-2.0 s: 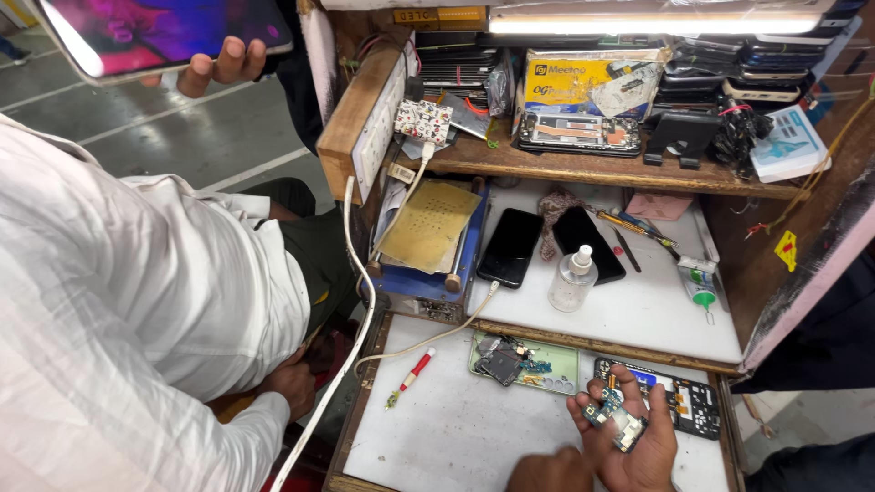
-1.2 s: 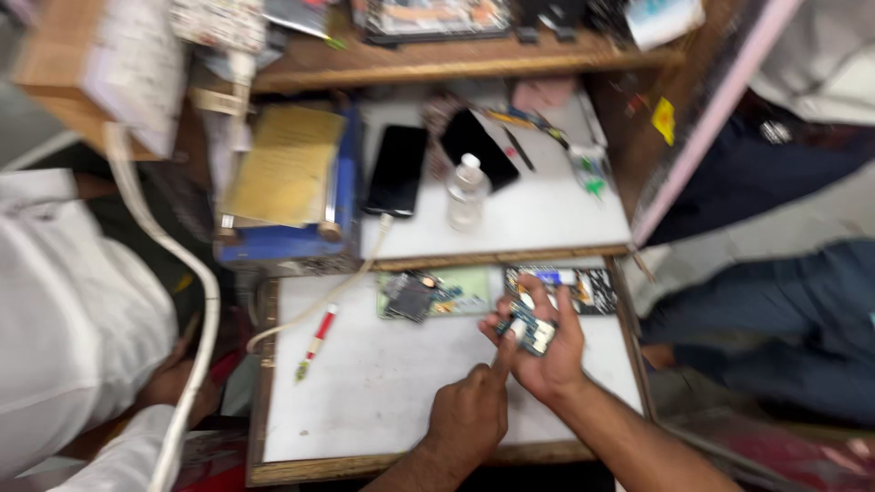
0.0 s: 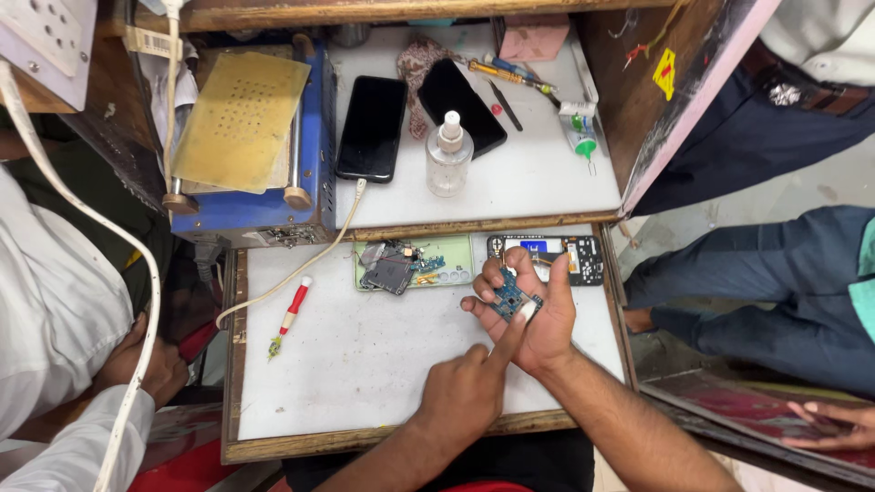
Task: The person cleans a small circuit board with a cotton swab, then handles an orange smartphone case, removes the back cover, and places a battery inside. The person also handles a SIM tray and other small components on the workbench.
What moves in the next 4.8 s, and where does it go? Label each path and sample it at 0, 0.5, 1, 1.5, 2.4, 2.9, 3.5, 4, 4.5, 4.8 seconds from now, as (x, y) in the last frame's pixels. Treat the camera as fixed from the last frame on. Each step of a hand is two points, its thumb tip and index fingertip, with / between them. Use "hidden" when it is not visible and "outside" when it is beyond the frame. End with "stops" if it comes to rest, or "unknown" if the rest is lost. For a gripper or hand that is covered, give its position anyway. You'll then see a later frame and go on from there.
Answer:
small blue circuit board: (514, 298) (515, 302) (517, 303) (508, 316) (505, 295) (467, 324) (433, 350) (447, 351) (451, 353) (438, 347)
white cleaning brush: (522, 316) (515, 314) (507, 315) (502, 300) (431, 336) (404, 340) (386, 347) (407, 344) (416, 341) (392, 340)
clear spray bottle: (448, 157) (448, 157) (448, 157) (448, 157) (448, 157) (448, 157) (448, 157) (392, 57) (374, 57) (363, 57)
left hand: (495, 366)/(517, 318) (490, 368)/(508, 320) (492, 366)/(502, 315) (479, 356)/(494, 310) (421, 364)/(417, 343) (420, 360)/(415, 342) (408, 354)/(404, 355) (419, 353)/(415, 353) (429, 346)/(423, 345) (411, 353)/(409, 353)
right hand: (571, 250)/(514, 268) (566, 252)/(512, 268) (565, 253)/(511, 268) (554, 260)/(501, 272) (546, 249)/(500, 257) (407, 406)/(392, 314) (425, 182)/(456, 92) (377, 89)/(385, 38) (353, 54)/(356, 11) (392, 150)/(378, 150)

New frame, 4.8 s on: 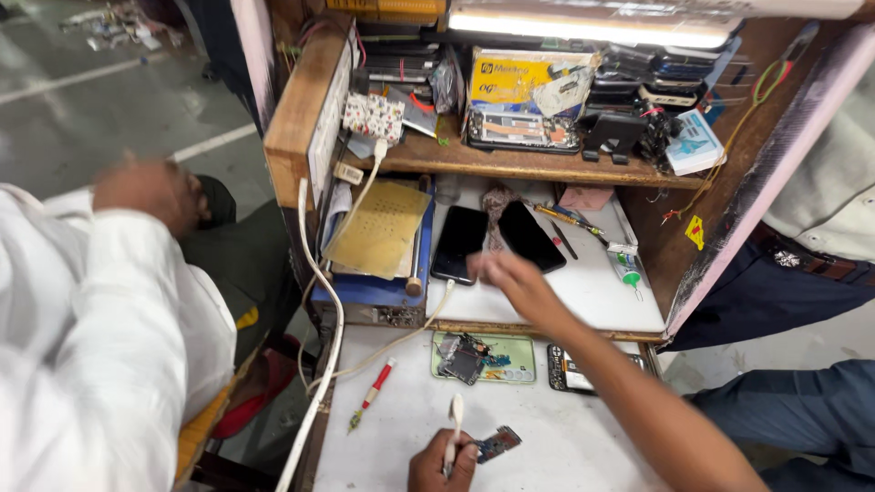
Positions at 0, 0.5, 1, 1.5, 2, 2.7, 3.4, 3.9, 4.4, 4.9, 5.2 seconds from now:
small blue circuit board: (496, 444) (532, 405) (559, 385) (572, 390) (570, 391) (564, 395) (574, 386) (575, 390) stops
white cleaning brush: (454, 430) (506, 361) (518, 395) (566, 410) (575, 416) (575, 404) (570, 416) (569, 403) (568, 399) (544, 392) (542, 389)
left hand: (472, 445)/(467, 446) (509, 387)/(504, 362) (509, 434)/(507, 388) (532, 456)/(552, 410) (543, 471)/(564, 423) (545, 469)/(565, 422) (543, 473)/(562, 424) (545, 466)/(561, 416) (546, 464)/(561, 415) (519, 448)/(537, 406) (521, 453)/(538, 411)
right hand: (491, 267)/(474, 265) (560, 352)/(516, 355) (595, 348)/(565, 332) (607, 347)/(576, 337) (608, 345)/(574, 337) (618, 349)/(565, 337) (627, 346)/(577, 327) (624, 348)/(575, 332) (622, 348)/(578, 336) (626, 349)/(590, 340) (623, 350)/(590, 344)

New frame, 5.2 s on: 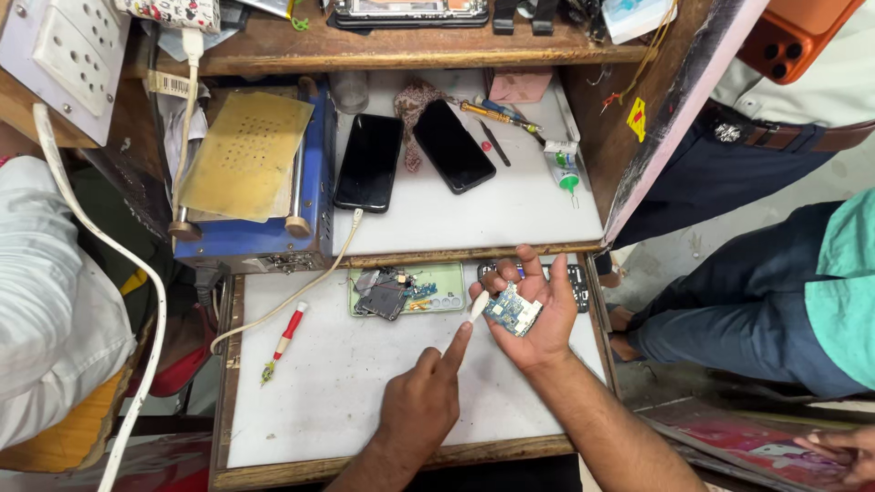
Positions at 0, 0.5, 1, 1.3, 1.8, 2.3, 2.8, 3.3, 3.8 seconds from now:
small blue circuit board: (513, 310) (513, 310) (508, 317) (505, 319) (500, 319) (466, 334) (439, 346) (451, 333) hidden
white cleaning brush: (476, 310) (479, 310) (487, 312) (487, 307) (489, 311) (431, 347) (418, 306) (463, 329) (438, 246)
left hand: (457, 380)/(470, 336) (460, 378)/(472, 331) (464, 368)/(471, 324) (466, 370)/(472, 325) (470, 379)/(478, 330) (440, 364)/(432, 349) (427, 330)/(419, 319) (457, 366)/(438, 322) (426, 273)/(413, 248)
right hand: (564, 255)/(523, 255) (565, 255)/(520, 259) (555, 259)/(508, 267) (553, 260)/(506, 267) (554, 261)/(507, 266) (507, 273)/(465, 281) (456, 296)/(443, 280) (470, 285)/(457, 279) (511, 268)/(501, 263)

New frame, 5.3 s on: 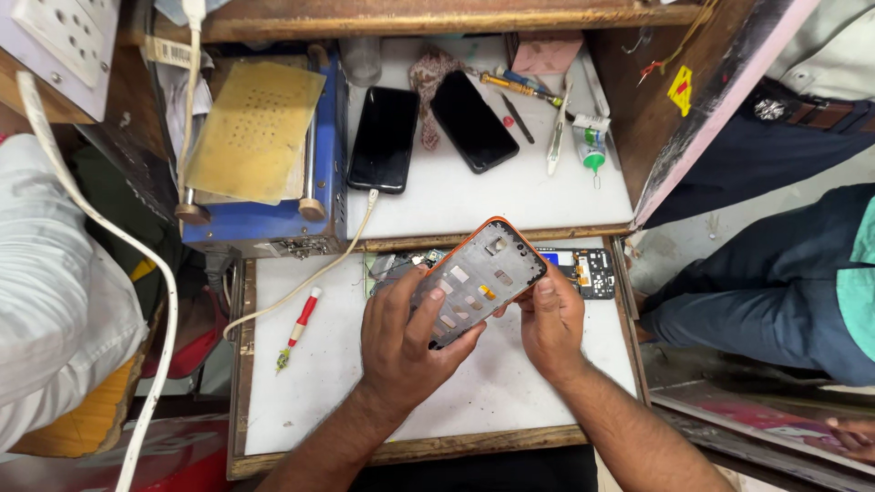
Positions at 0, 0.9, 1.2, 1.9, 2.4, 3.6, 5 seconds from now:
orange phone housing: (474, 280) (472, 286) (476, 289) (460, 299) (474, 297) (481, 322) (510, 306)
left hand: (478, 322)/(437, 295) (471, 323)/(437, 281) (470, 325)/(434, 265) (426, 312)/(476, 281) (460, 329)/(468, 272) (447, 309)/(466, 302) (464, 266)/(465, 255)
right hand: (549, 283)/(510, 260) (546, 284)/(520, 265) (541, 281)/(516, 265) (525, 280)/(504, 258) (512, 291)/(512, 241) (496, 273)/(482, 259) (545, 243)/(520, 240)

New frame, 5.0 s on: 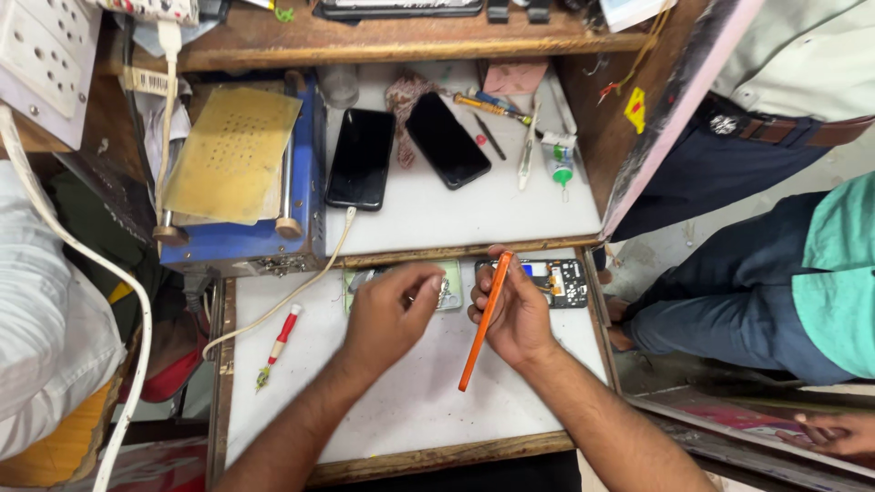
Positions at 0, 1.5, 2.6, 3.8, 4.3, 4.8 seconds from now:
orange phone housing: (485, 320) (516, 303) (518, 297) (486, 301) (490, 298) (482, 305)
ejector pin on yellow elastic cord: (623, 79) (604, 92) (554, 159) (536, 200) (520, 202) (555, 122)
left hand: (437, 282)/(439, 271) (590, 102)/(588, 96) (533, 194)/(530, 207) (521, 237)/(504, 237) (507, 230)/(489, 232) (479, 194)/(479, 194)
right hand: (516, 258)/(493, 256) (537, 251)/(526, 236) (551, 238)/(531, 234) (531, 244)/(513, 234) (522, 251)/(516, 240) (502, 255)/(507, 246)

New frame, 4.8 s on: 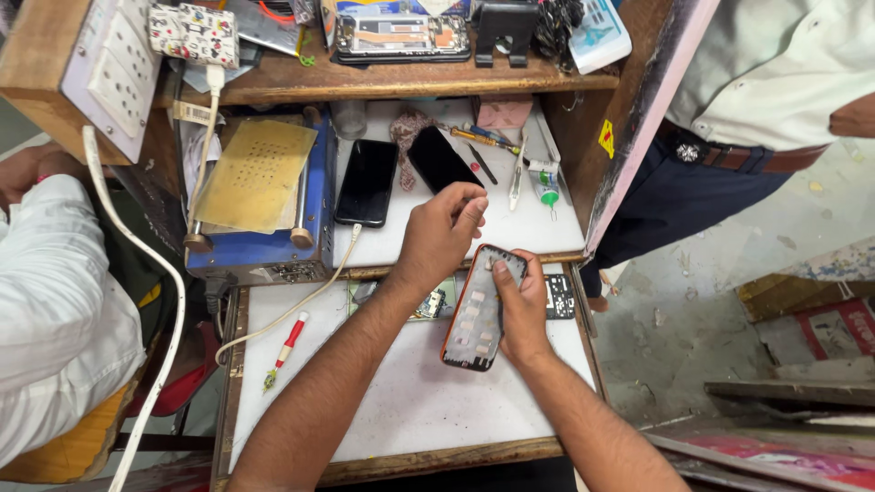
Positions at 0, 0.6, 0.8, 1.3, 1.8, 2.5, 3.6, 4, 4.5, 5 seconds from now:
orange phone housing: (481, 309) (460, 339) (462, 341) (466, 342) (469, 338) (474, 330) (471, 427) stops
ejector pin on yellow elastic cord: (543, 147) (582, 59) stops
small SIM tray: hidden hidden hidden hidden hidden (436, 290) (424, 296) (409, 287) (413, 237) (415, 236)
left hand: (479, 205)/(480, 206) (428, 292)/(429, 298) (427, 293)/(429, 298) (433, 294)/(429, 299) (432, 294)/(430, 297) (430, 289)/(439, 281) (422, 303)/(423, 300) (416, 284)/(416, 283) (407, 245)/(401, 224) (395, 338)/(389, 273)
right hand: (500, 262)/(504, 256) (453, 291)/(465, 277) (453, 294)/(464, 281) (454, 291)/(460, 280) (459, 289)/(464, 276) (465, 281)/(470, 270) (422, 426)/(405, 414) stops

